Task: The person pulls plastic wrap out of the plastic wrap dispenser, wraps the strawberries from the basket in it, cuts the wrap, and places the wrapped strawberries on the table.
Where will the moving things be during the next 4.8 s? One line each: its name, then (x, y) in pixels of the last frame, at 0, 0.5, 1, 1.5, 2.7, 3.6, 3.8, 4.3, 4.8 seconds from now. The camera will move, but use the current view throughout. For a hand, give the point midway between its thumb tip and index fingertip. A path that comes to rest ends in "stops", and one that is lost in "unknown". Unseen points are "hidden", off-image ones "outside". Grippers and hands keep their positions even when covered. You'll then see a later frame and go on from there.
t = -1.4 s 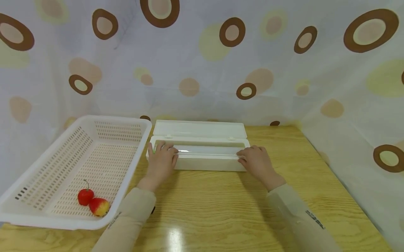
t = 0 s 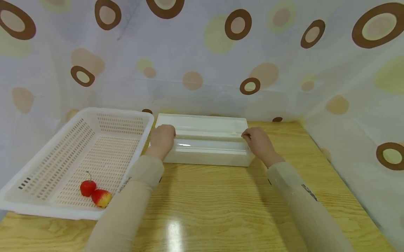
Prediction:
clear plastic wrap sheet: (208, 141) (206, 138) (206, 135) (206, 133) (206, 133) (209, 148) (208, 154) (207, 171) (204, 179)
left hand: (180, 136) (177, 128) (176, 122) (175, 118) (173, 116) (166, 148) (164, 161) (164, 192) (165, 208)
right hand: (246, 137) (247, 130) (249, 123) (252, 119) (263, 117) (273, 145) (274, 161) (271, 192) (259, 208)

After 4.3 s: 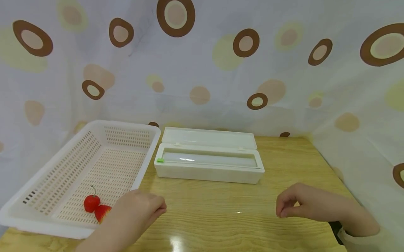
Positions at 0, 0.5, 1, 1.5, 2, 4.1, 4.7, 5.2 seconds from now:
small red fruit with stem: (92, 203) (92, 203) (92, 203) (92, 203) (92, 203) (104, 172) (172, 176) (212, 196)
clear plastic wrap sheet: (216, 189) (212, 197) (211, 199) (209, 199) (208, 199) (207, 199) (207, 200) (213, 202)
left hand: (170, 209) (170, 226) (168, 230) (171, 230) (170, 234) (111, 173) (180, 176) (209, 193)
right hand: (282, 213) (269, 230) (265, 233) (260, 234) stops

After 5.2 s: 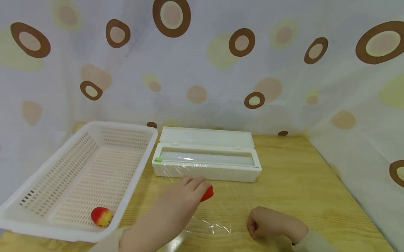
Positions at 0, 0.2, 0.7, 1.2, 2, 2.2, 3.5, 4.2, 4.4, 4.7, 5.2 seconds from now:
small red fruit with stem: (206, 193) (217, 196) (212, 204) (209, 208) (211, 209) (211, 208) (205, 205) (205, 203) stops
clear plastic wrap sheet: (211, 201) (214, 200) (207, 193) (208, 193) (207, 191) (207, 190) (210, 189) (208, 186) stops
left hand: (205, 190) (215, 194) (212, 202) (212, 203) (214, 208) (213, 203) (213, 198) (212, 194) (213, 192) (211, 191) (201, 189)
right hand: (257, 232) (259, 233) (258, 234) (259, 230) (260, 204) (261, 203) (230, 199) (214, 202) stops

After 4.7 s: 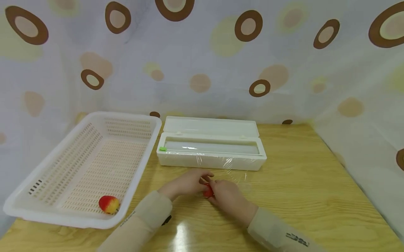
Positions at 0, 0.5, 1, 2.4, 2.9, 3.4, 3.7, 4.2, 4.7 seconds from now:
small red fruit with stem: (208, 191) (209, 190) (209, 189) (210, 184) (209, 179) (211, 178) stops
left hand: (216, 180) (205, 179) (206, 187) (207, 179) (207, 172) stops
right hand: (214, 189) (216, 191) (216, 192) (213, 184) (215, 180) (217, 177) (217, 175) (226, 170) (226, 175)

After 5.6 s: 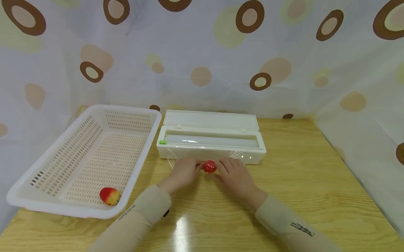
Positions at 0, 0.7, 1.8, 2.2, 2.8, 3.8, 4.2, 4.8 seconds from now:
green sliding cutter tab: (162, 142) (162, 142) (162, 142) (162, 142) (162, 142) (167, 143) (179, 143) (187, 143)
left hand: (207, 167) (195, 152) (170, 148) stops
right hand: (219, 167) (213, 166) (214, 166) (212, 165) (175, 144) (176, 143) (187, 144) (195, 145)

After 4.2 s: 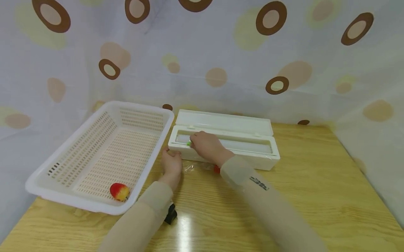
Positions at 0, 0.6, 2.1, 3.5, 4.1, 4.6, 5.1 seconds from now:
green sliding cutter tab: (189, 143) (197, 144) (228, 148) (255, 151) (268, 153) stops
right hand: (198, 146) (205, 147) (235, 152) (261, 154) (273, 155) stops

